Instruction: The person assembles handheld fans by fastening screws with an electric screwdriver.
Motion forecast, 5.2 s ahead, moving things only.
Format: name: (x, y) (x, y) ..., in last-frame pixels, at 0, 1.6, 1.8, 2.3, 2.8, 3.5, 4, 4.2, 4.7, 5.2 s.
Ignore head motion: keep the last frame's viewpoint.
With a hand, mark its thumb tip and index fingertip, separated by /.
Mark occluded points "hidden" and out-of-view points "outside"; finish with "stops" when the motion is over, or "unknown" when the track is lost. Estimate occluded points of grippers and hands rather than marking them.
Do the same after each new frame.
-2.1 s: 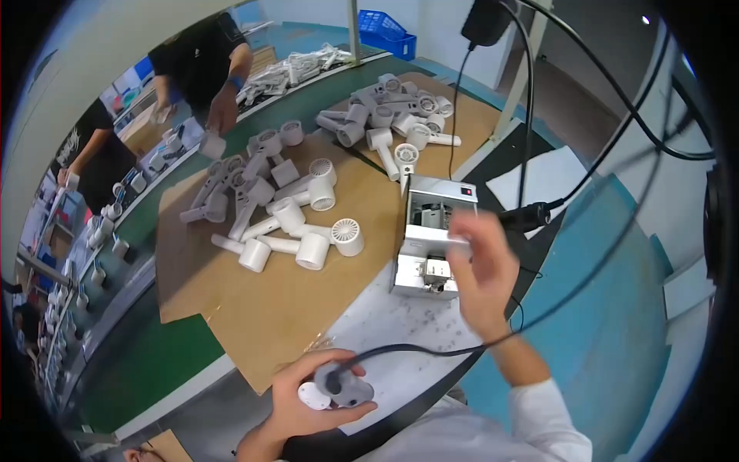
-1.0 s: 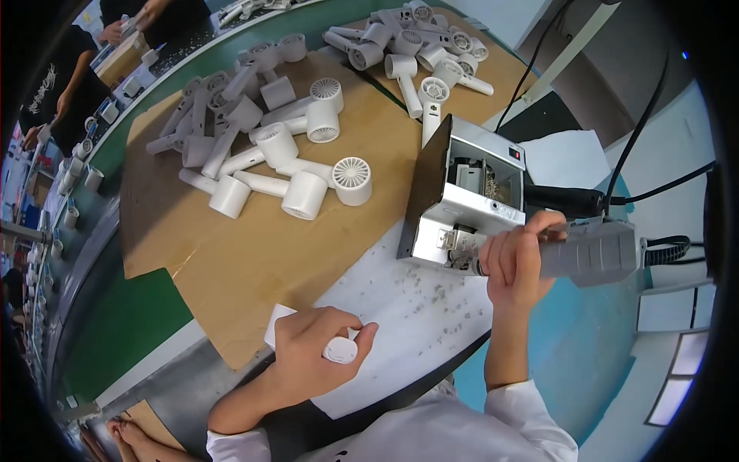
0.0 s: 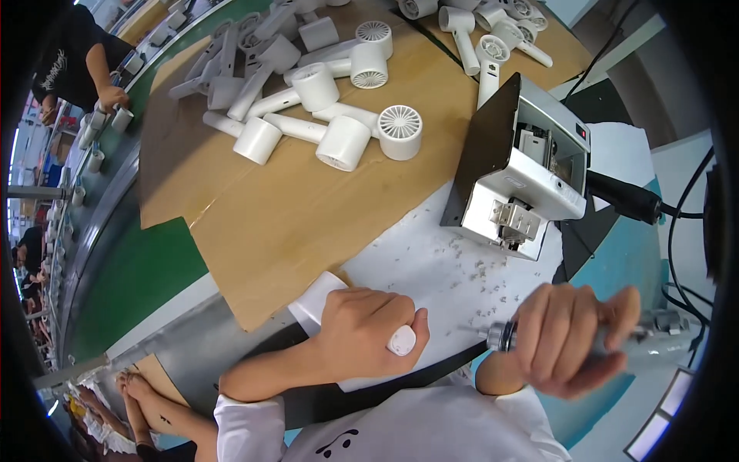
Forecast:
grey electric screwdriver: (600, 338) (606, 239) (608, 233) (590, 282) (568, 359) (551, 364) (627, 288) (625, 258) (605, 247) (602, 268)
white handheld fan: (352, 319) (353, 321) (353, 322) (362, 315) (365, 315) (360, 312) (160, 254) (124, 383) stops
white handheld fan: (327, 137) (327, 137) (327, 137) (327, 137) (327, 137) (327, 137) (327, 137) (327, 137) (313, 148) (344, 279)
left hand: (417, 312)/(395, 331) (415, 320)/(403, 328) (416, 320)/(401, 327) (420, 311)/(404, 324) (421, 314)/(409, 324) (412, 323)/(418, 322) (182, 215)/(171, 201) (289, 145)/(278, 155) (306, 125)/(269, 121) (395, 286)/(376, 292)
right hand: (623, 353)/(612, 324) (573, 203)/(582, 199) (566, 200)/(578, 194) (576, 251)/(572, 248) (585, 381)/(580, 343) (551, 393)/(546, 359) (624, 294)/(623, 245) (609, 246)/(602, 227) (563, 217)/(577, 207) (594, 246)/(587, 237)

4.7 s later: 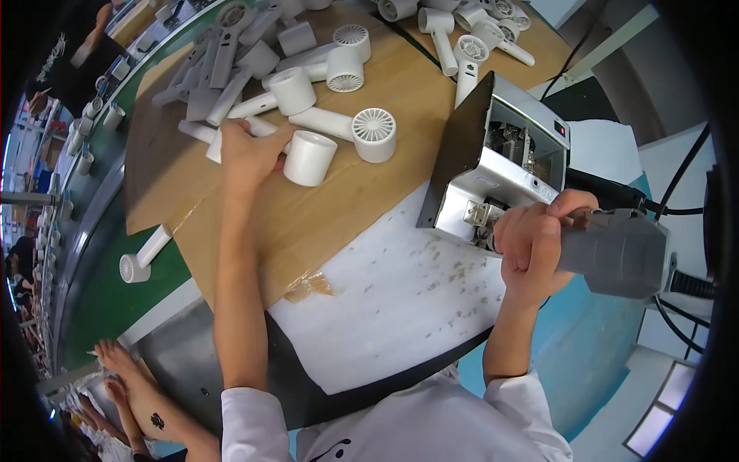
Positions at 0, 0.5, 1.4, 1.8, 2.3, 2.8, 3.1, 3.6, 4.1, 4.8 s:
grey electric screwdriver: (589, 247) (585, 268) (582, 241) (591, 310) (546, 395) (509, 416) (506, 416) (514, 403) (543, 360) (596, 282)
white handheld fan: (292, 152) (319, 282) (353, 314) (353, 319) (351, 318) (352, 321) (351, 320) (351, 320) (350, 321) (343, 310)
left hand: (285, 129)/(250, 126) (371, 289)/(350, 295) (412, 322)/(384, 331) (409, 319)/(385, 330) (412, 317)/(394, 328) (408, 332)/(404, 329) (407, 332)/(404, 328) (406, 331)/(404, 327) (406, 331)/(405, 325) (408, 309)/(401, 292)
right hand: (543, 216)/(558, 206) (577, 245)/(569, 237) (530, 215)/(542, 203) (621, 309)/(616, 273) (558, 437)/(569, 398) outside/(527, 439) outside/(513, 442) (499, 457)/(526, 419) (562, 403)/(562, 359) (581, 254)/(590, 232)

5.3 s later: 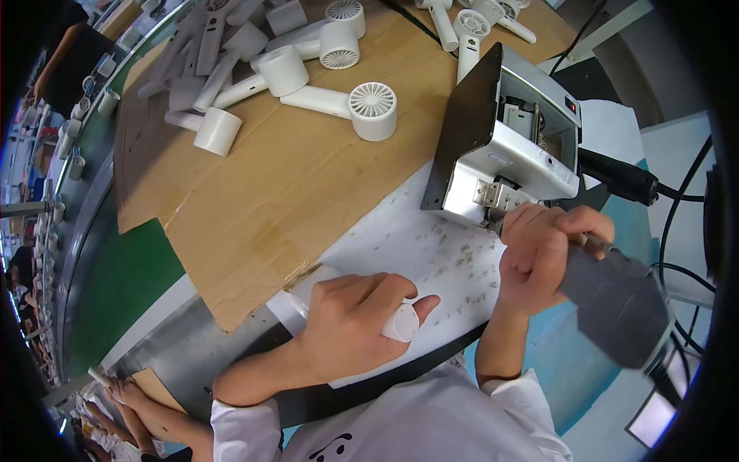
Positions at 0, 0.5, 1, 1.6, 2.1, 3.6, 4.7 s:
grey electric screwdriver: (589, 283) (593, 300) (571, 355) (611, 292) (604, 245) (565, 311) (559, 353)
white handheld fan: (349, 305) (341, 313) (352, 319) (355, 317) (357, 310) (352, 322) (354, 319)
left hand: (422, 302)/(407, 300) (423, 302)/(395, 318) (421, 304)/(401, 320) (419, 307)/(403, 320) (412, 317)/(409, 320) (422, 310)/(404, 323) (422, 304)/(406, 320)
right hand: (558, 231)/(571, 219) (617, 284)/(612, 270) (596, 375)/(593, 342) (631, 273)/(631, 246) (571, 203)/(577, 185) (590, 295)/(578, 276) (584, 366)/(571, 349)

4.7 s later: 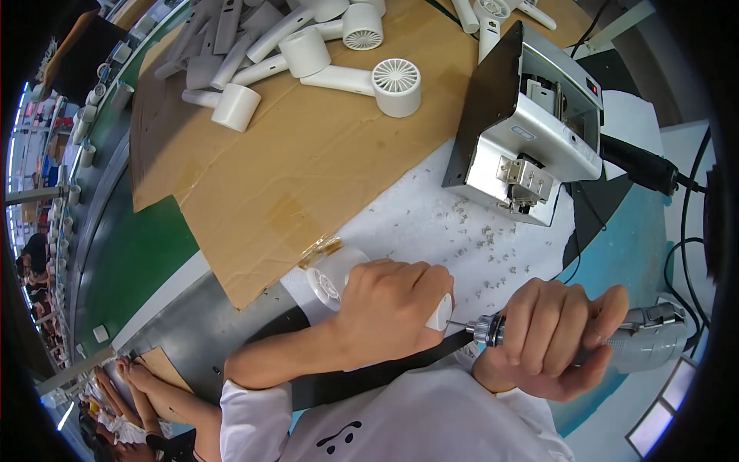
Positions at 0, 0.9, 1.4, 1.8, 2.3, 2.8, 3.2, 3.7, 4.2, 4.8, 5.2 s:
grey electric screwdriver: (583, 337) (644, 255) (632, 238) (625, 223) (591, 347) (584, 357) (579, 351) (572, 331) (635, 225) (624, 225) (614, 293)
white handheld fan: (372, 291) (195, 184) (195, 184) (195, 184) (195, 184) (195, 184) (195, 184) (195, 184) hidden hidden hidden
white handheld fan: (378, 84) (371, 81) (299, 92) (336, 236) (353, 252) (350, 254) (351, 254) (355, 257) (354, 257) (357, 260) (358, 262)
left hand: (442, 284)/(425, 300) (327, 95)/(342, 66) (318, 126)/(311, 84) (419, 249)/(380, 260) (426, 251)/(400, 270) (424, 254)/(398, 271) (426, 257)/(400, 274) (426, 270)/(409, 276) (423, 263)/(400, 277) (427, 267)/(405, 281) (432, 266)/(409, 279)
right hand: (608, 351)/(594, 333) (639, 223)/(633, 215) (614, 202)/(608, 199) (610, 190)/(601, 196) (642, 371)/(612, 354) (621, 390)/(629, 345) (614, 386)/(616, 344) (608, 364)/(585, 338) (607, 181)/(612, 152) (577, 174)/(586, 155) (638, 277)/(643, 247)

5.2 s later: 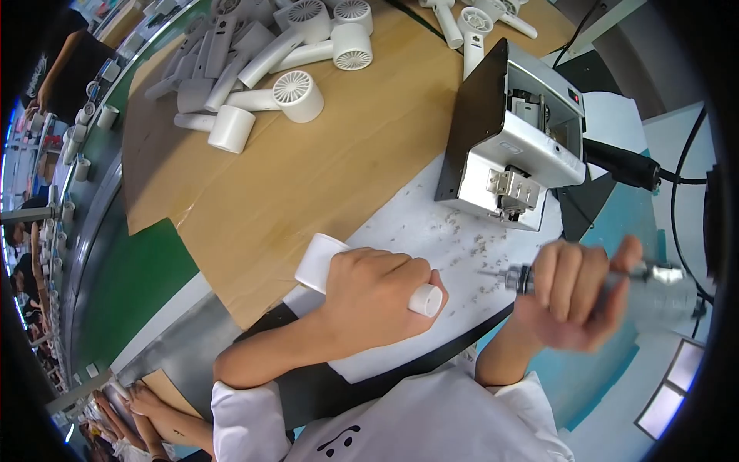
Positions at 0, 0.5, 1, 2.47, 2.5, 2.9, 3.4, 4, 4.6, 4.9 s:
grey electric screwdriver: (600, 289) (575, 340) (607, 313) (602, 223) (601, 233) (582, 344) (571, 348) (609, 232) (600, 204) (595, 332)
white handheld fan: (360, 278) (364, 281) (290, 274) (172, 244) stops
white handheld fan: (221, 127) (221, 127) (221, 127) (346, 271) (347, 273) (364, 287) (366, 289) stops
left hand: (428, 277)/(408, 291) (433, 279)/(409, 293) (355, 263)/(341, 266) (403, 264)/(376, 285) (404, 267)/(379, 288) (419, 285)/(400, 300) (417, 306)/(414, 303) (419, 301)/(408, 306) (419, 295)/(405, 306) (419, 301)/(411, 303)
right hand: (622, 273)/(625, 246) (584, 362)/(579, 330) (624, 321)/(626, 298) (575, 196)/(577, 178) (581, 206)/(581, 187) (610, 367)/(616, 331) (587, 377)/(585, 343) (577, 192)/(583, 172) (554, 163)/(560, 151) (615, 336)/(626, 313)

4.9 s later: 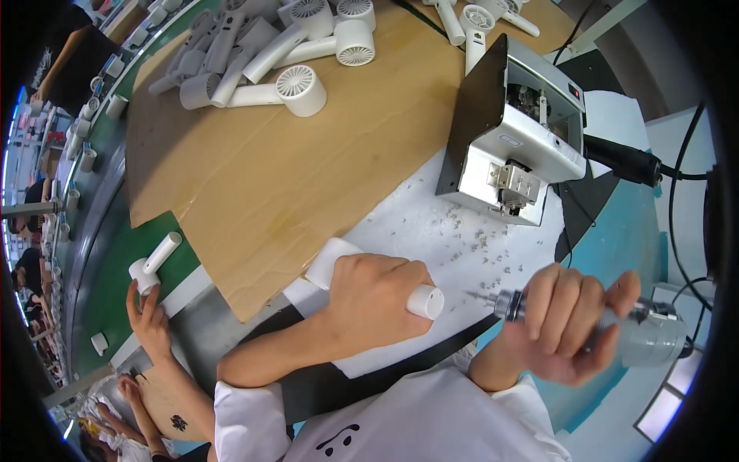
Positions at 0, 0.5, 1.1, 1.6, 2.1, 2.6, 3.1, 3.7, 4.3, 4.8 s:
grey electric screwdriver: (595, 323) (572, 342) (564, 342) (628, 264) (613, 216) (597, 240) (612, 318) (581, 337) (627, 278) (606, 220)
white handheld fan: (371, 281) (373, 284) (371, 282) (183, 218) (141, 252) stops
white handheld fan: (285, 92) (285, 92) (285, 92) (285, 92) (285, 83) (266, 75) (357, 263) (371, 277) (380, 276) (379, 278)
left hand: (419, 293)/(410, 294) (420, 294)/(416, 292) (414, 293)/(418, 291) (218, 198)/(207, 185) (263, 81)/(268, 108) (216, 75)/(225, 76) (425, 255)/(392, 268) (429, 274)/(410, 284) (451, 278)/(448, 258) (436, 278)/(413, 293)
right hand: (615, 327)/(626, 303) (584, 360)/(594, 332) (573, 363)/(568, 341) (625, 244)/(618, 228) (578, 178)/(579, 167) (557, 208)/(557, 199) (644, 328)/(636, 300) (592, 365)/(598, 325) (623, 259)/(628, 232) (561, 185)/(568, 163)

